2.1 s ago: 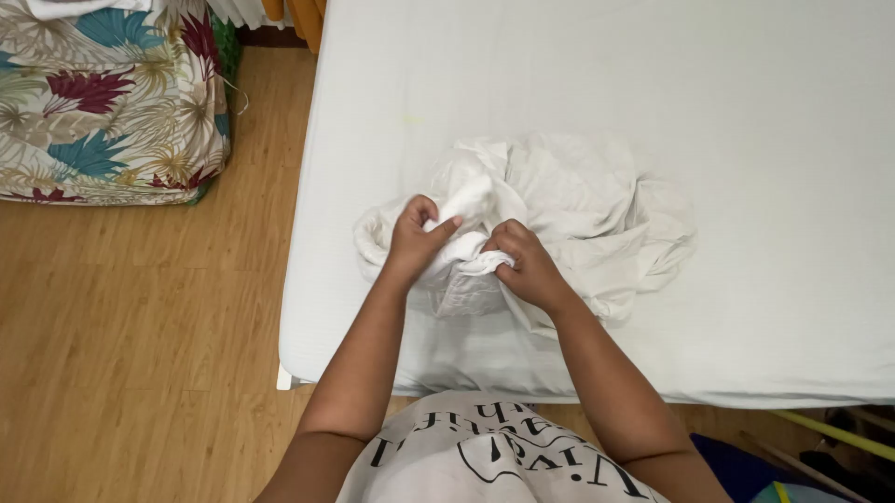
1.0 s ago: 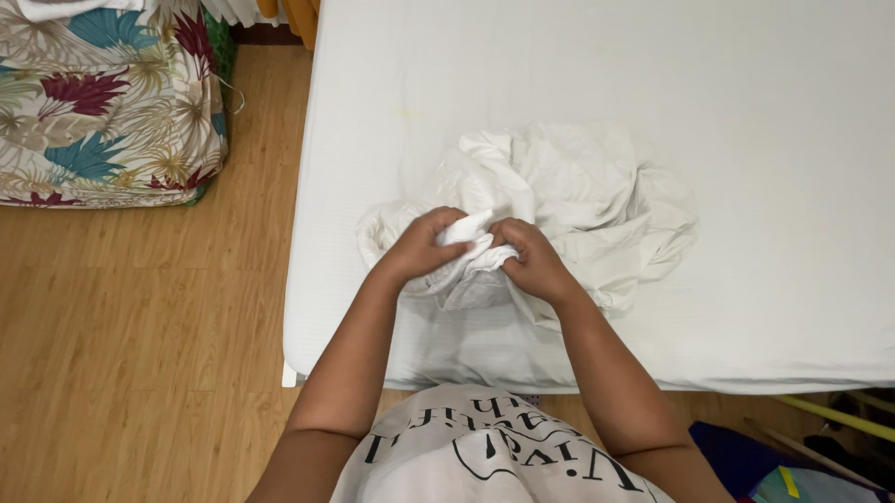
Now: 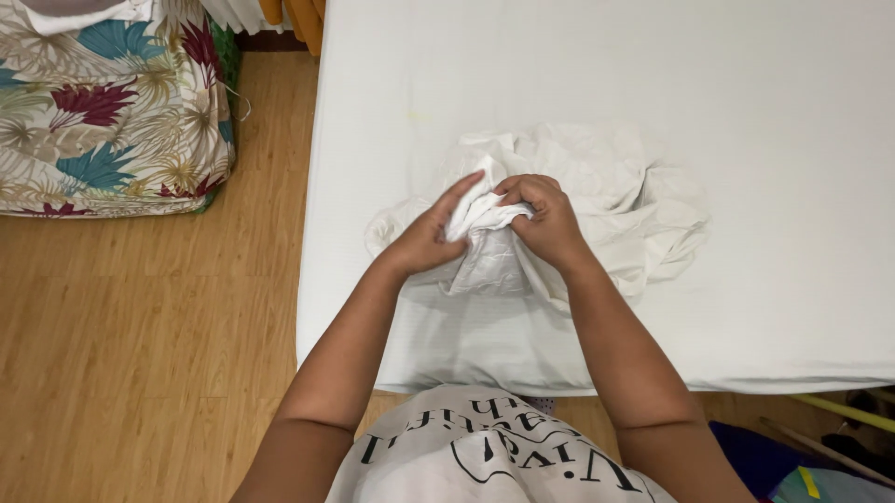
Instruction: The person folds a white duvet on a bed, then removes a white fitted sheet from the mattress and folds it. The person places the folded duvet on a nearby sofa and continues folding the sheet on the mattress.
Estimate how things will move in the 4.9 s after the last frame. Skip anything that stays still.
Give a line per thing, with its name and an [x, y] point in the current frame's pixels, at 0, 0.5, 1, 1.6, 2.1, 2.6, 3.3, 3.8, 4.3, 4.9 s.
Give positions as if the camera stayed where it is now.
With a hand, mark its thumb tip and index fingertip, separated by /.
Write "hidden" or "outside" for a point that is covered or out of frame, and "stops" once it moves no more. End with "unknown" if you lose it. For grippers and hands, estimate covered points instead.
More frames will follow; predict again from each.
white quilted fitted sheet: [580, 210] [557, 196] [583, 204] [501, 187] [454, 192] [432, 198] [471, 190] [453, 184] stops
left hand: [466, 247]/[482, 172] [407, 188]/[423, 144] [484, 225]/[475, 162] [393, 141]/[389, 124] [314, 164]/[303, 139] [252, 140]/[233, 122] [327, 165]/[311, 145] [325, 176]/[308, 156] [323, 176]/[305, 160] [336, 178]/[321, 158]
right hand: [513, 218]/[504, 207] [500, 214]/[491, 206] [491, 201]/[488, 187] [515, 228]/[523, 199] [459, 243]/[454, 218] [564, 297]/[548, 278] [542, 289]/[551, 241] [533, 217]/[529, 205] [509, 233]/[504, 222] [580, 211]/[586, 205]

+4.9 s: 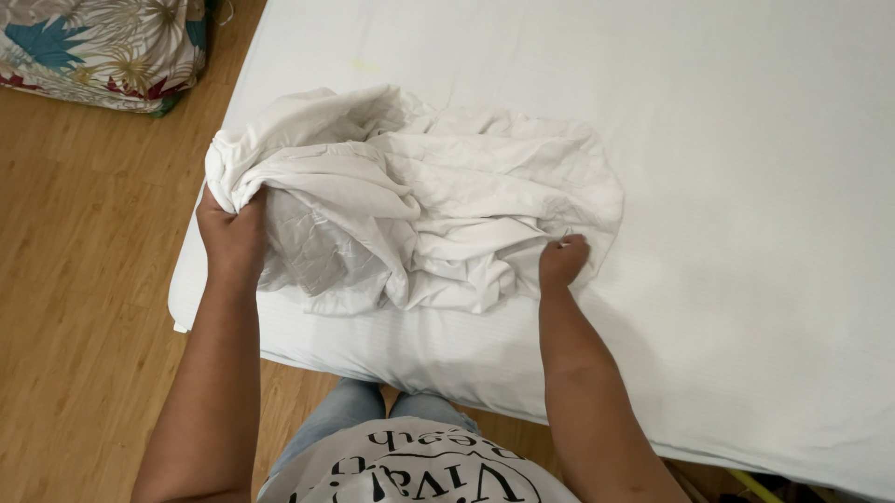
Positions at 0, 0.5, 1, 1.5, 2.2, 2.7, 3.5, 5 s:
white quilted fitted sheet: [413, 200] [409, 204] [413, 204] [396, 204] [420, 202] [407, 195] [431, 211] [474, 236]
left hand: [262, 180]/[250, 157] [263, 180]/[252, 160] [270, 192]/[254, 165] [234, 195]/[196, 153] [243, 200]/[226, 153] [254, 195]/[245, 166] [234, 242]/[242, 222] [267, 230]/[266, 197]
right hand: [556, 243]/[563, 238] [527, 257]/[526, 262] [528, 246]/[542, 258] [573, 201]/[584, 199] [663, 157]/[662, 145] [581, 148]/[585, 144] [692, 93]/[688, 94] [380, 202]/[371, 163]

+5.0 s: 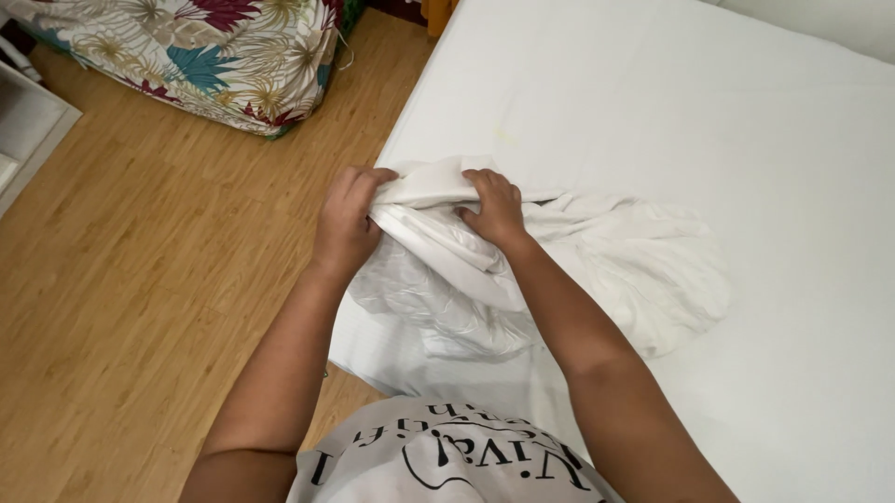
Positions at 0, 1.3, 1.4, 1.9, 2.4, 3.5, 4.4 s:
white quilted fitted sheet: [552, 263] [508, 219] [516, 188] [490, 240] [482, 240] [546, 104] [506, 176]
left hand: [376, 206]/[390, 175] [354, 162]/[364, 138] [352, 150]/[356, 126] [360, 137]/[365, 111] [357, 164]/[366, 144] [365, 35]/[359, 5] [340, 103]/[353, 90]
right hand: [461, 210]/[466, 173] [656, 147]/[660, 132] [710, 96]/[706, 100] [541, 325]/[539, 314] [498, 193]/[495, 175] unknown

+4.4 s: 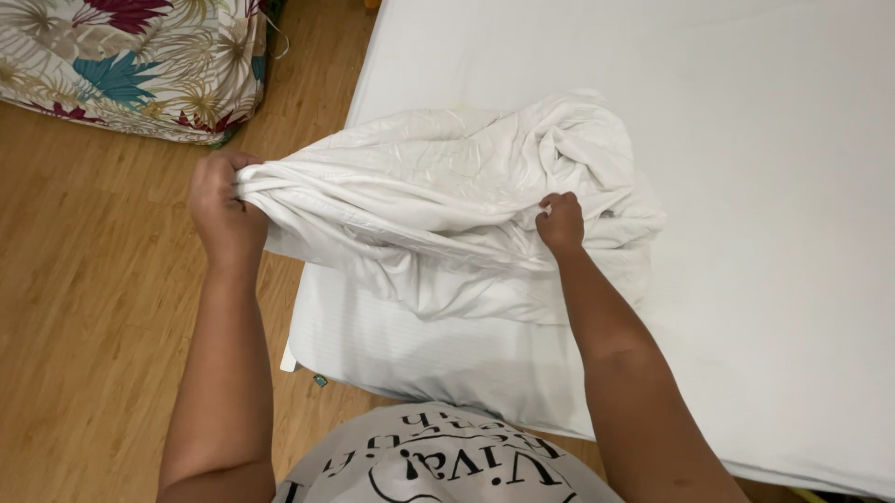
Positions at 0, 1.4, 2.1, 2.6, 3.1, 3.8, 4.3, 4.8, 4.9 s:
white quilted fitted sheet: [461, 210] [427, 210] [406, 210] [410, 207] [388, 199] [388, 221] [393, 128] [490, 31] [494, 66]
left hand: [242, 184]/[253, 169] [191, 218]/[198, 204] [145, 222]/[124, 202] [170, 236]/[168, 229] [134, 168]/[149, 153] [137, 208]/[145, 198] [150, 43]/[148, 40] outside [207, 9]/[209, 6]
right hand: [540, 220]/[539, 204] [552, 202]/[548, 189] [588, 208]/[631, 176] [603, 167]/[609, 156] [595, 273]/[611, 260] [558, 310]/[562, 311] [712, 125]/[690, 109] unknown

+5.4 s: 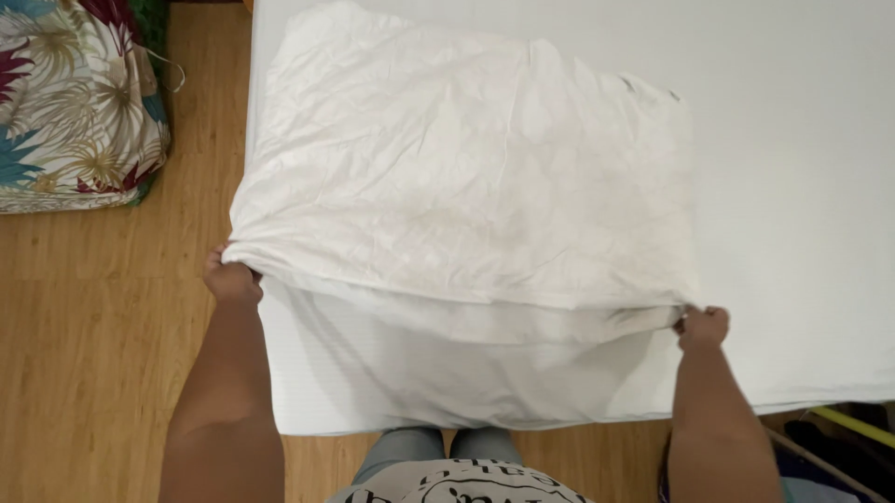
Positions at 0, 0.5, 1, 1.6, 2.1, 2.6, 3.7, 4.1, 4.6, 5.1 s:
white quilted fitted sheet: [468, 175] [504, 226] [515, 224] [485, 220] [505, 235] [487, 234] [507, 238] [516, 242] [497, 226] [509, 227]
left hand: [232, 253]/[229, 245] [269, 296]/[261, 281] [426, 316]/[425, 337] [366, 323]/[360, 319] [334, 322]/[318, 316] [395, 319]/[398, 317] [418, 285]/[419, 282] [412, 257]/[417, 246] [397, 316]/[397, 310] [329, 324]/[329, 327]
right hand: [686, 308]/[703, 309] [727, 361]/[747, 361] [658, 332]/[649, 354] [678, 320]/[666, 320] [759, 327]/[743, 307] [632, 347]/[622, 356] [671, 325]/[666, 326] [721, 317]/[706, 305] [633, 348]/[628, 345] [655, 358]/[659, 381]

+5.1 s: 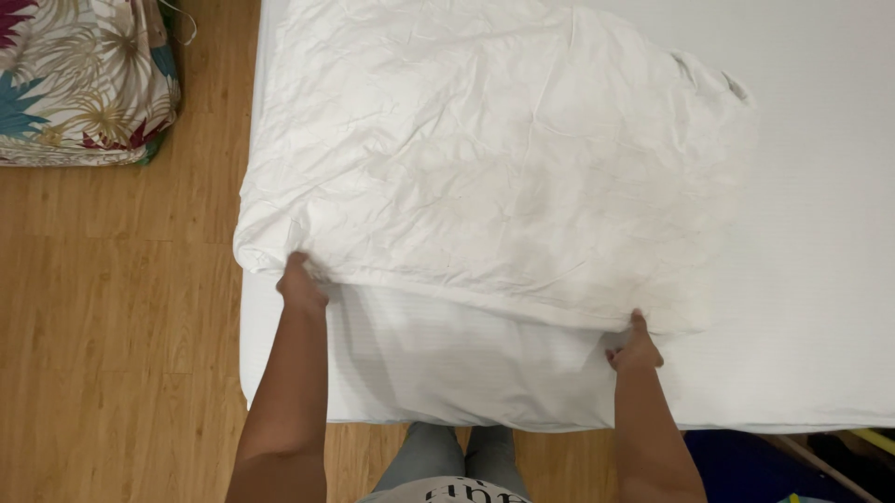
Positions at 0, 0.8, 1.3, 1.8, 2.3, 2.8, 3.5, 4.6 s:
white quilted fitted sheet: [489, 168] [485, 171] [487, 107] [476, 216] [484, 202] [477, 202] [455, 201] [467, 191]
left hand: [301, 255]/[305, 261] [277, 230]/[309, 223] [238, 92]/[270, 78] [302, 277]/[275, 298] [311, 258]/[243, 278] [511, 261]/[506, 226] [511, 267]/[497, 233] [490, 264]/[474, 227]
right hand: [632, 311]/[636, 337] [633, 281]/[621, 273] [824, 137]/[794, 123] [612, 329]/[606, 327] [664, 341]/[671, 367] [708, 198]/[715, 204] [718, 155]/[708, 164] [641, 261]/[685, 258]

